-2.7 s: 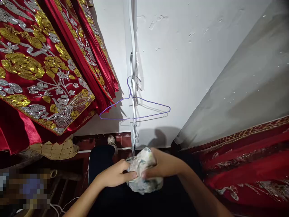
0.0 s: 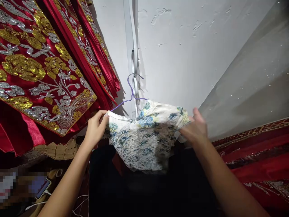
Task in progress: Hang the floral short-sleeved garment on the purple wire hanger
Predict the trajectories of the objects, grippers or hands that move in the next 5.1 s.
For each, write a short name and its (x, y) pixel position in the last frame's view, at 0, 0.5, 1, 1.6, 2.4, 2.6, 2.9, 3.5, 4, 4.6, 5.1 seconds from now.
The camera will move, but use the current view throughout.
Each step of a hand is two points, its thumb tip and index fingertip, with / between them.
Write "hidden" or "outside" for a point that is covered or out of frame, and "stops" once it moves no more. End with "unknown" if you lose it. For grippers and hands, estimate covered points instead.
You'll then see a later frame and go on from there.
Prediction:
floral short-sleeved garment: (144, 136) (132, 170) (130, 148) (131, 137) (132, 135) (129, 136) (128, 136) (135, 131) (138, 139) (142, 126) (155, 136)
purple wire hanger: (134, 101) (107, 133) (148, 113) (138, 102) stops
left hand: (108, 115)/(110, 115) (109, 111)/(118, 120) (116, 126)/(126, 130) (118, 148)/(116, 146) (124, 150)/(126, 147) (124, 153)/(124, 149) (113, 153)/(105, 150) (142, 155)/(142, 158) (136, 118)/(138, 112) (106, 135)/(108, 136) (150, 151)/(152, 157)
right hand: (199, 103)/(173, 105) (147, 147)/(142, 126) (167, 137)/(169, 115) (155, 136)/(159, 127) (137, 149)/(137, 153) (134, 151)/(135, 155) (138, 152)/(139, 158) (148, 130)/(146, 134) (142, 120)/(140, 127) (138, 154)/(137, 160) (156, 142)/(150, 144)

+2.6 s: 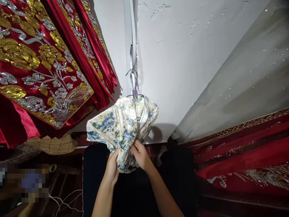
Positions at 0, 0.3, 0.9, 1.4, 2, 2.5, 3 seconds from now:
floral short-sleeved garment: (126, 131) (124, 131) (131, 126) (134, 132) (138, 121) (150, 131) (148, 163)
left hand: (120, 147)/(120, 143) (110, 146)/(101, 144) (137, 149)/(137, 151) (133, 113)/(135, 107) (103, 130)/(105, 131) (145, 144)/(147, 149) (141, 154)/(139, 160)
right hand: (130, 145)/(131, 149) (133, 146)/(134, 152) (144, 125)/(142, 129) (139, 114)/(136, 121) (134, 148)/(133, 153) (151, 137)/(146, 139) (150, 156)/(150, 157)

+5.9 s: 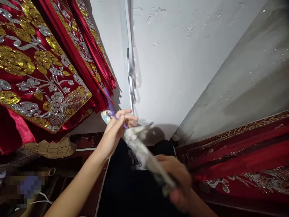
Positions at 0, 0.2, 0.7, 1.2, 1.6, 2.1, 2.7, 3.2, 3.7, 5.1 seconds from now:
floral short-sleeved garment: (141, 151) (132, 176) (117, 163) (130, 131) (134, 124) (141, 133) (126, 129) (128, 128) (129, 129) (130, 131)
purple wire hanger: (120, 122) (120, 143) (106, 151) (121, 97) (123, 92) (130, 104) stops
left hand: (123, 115)/(130, 113) (125, 129)/(135, 130) (106, 163)/(102, 171) (117, 131)/(115, 127) (123, 126)/(120, 127) (128, 144)/(128, 146) (130, 151)/(131, 147) (136, 159)/(135, 150) (136, 157)/(134, 152) (134, 144)/(134, 145)
right hand: (171, 204)/(143, 179) (170, 163)/(148, 162) (147, 138)/(143, 132) unknown

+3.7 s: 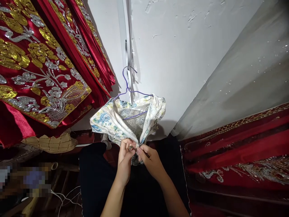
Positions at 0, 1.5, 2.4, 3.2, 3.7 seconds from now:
floral short-sleeved garment: (129, 124) (129, 125) (123, 125) (140, 157) (135, 143)
left hand: (135, 149)/(133, 145) (133, 138)/(133, 139) (84, 128)/(88, 125) (138, 142)/(143, 141) (124, 144)/(124, 147)
right hand: (138, 149)/(140, 158) (135, 106)/(130, 110) (134, 140)/(134, 146) (142, 168)/(138, 159) (133, 121)/(130, 106)

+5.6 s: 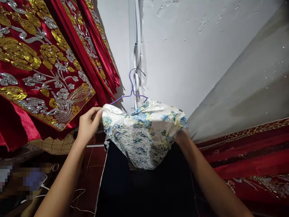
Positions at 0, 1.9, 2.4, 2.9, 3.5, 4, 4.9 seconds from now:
floral short-sleeved garment: (144, 133) (128, 131) (132, 126) (137, 132) (139, 131) (142, 131) (154, 144)
left hand: (103, 112)/(104, 109) (116, 140)/(119, 139) (140, 154)/(139, 149) (140, 150)/(138, 154) (138, 111)/(140, 112) (107, 135)/(108, 133) (146, 147)/(153, 139)
right hand: (166, 115)/(160, 113) (134, 139)/(135, 144) (141, 149)/(142, 159) (142, 110)/(141, 118) (144, 115)/(143, 127) (135, 153)/(138, 164) (150, 185)/(137, 148)

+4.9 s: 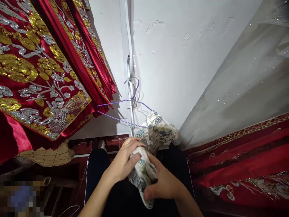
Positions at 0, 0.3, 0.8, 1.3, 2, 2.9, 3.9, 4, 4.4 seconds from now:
floral short-sleeved garment: (149, 149) (150, 149) (153, 159) (138, 152) (136, 147) (144, 140) (115, 177) (110, 176) (118, 170)
purple wire hanger: (130, 110) (130, 110) (130, 110) (130, 110) (142, 114) (136, 105) (109, 149) (103, 150) (116, 132)
left hand: (141, 153)/(148, 145) (123, 158)/(149, 153) (151, 164)/(152, 167) (126, 158)/(123, 165) (110, 120)/(113, 112) (104, 119)/(105, 117) (116, 163)/(114, 166) (107, 169)/(104, 175) (97, 135)/(100, 133)
right hand: (145, 193)/(132, 155) (134, 174)/(133, 166) (150, 169)/(156, 173) (144, 128)/(142, 128) (152, 140)/(154, 143) unknown

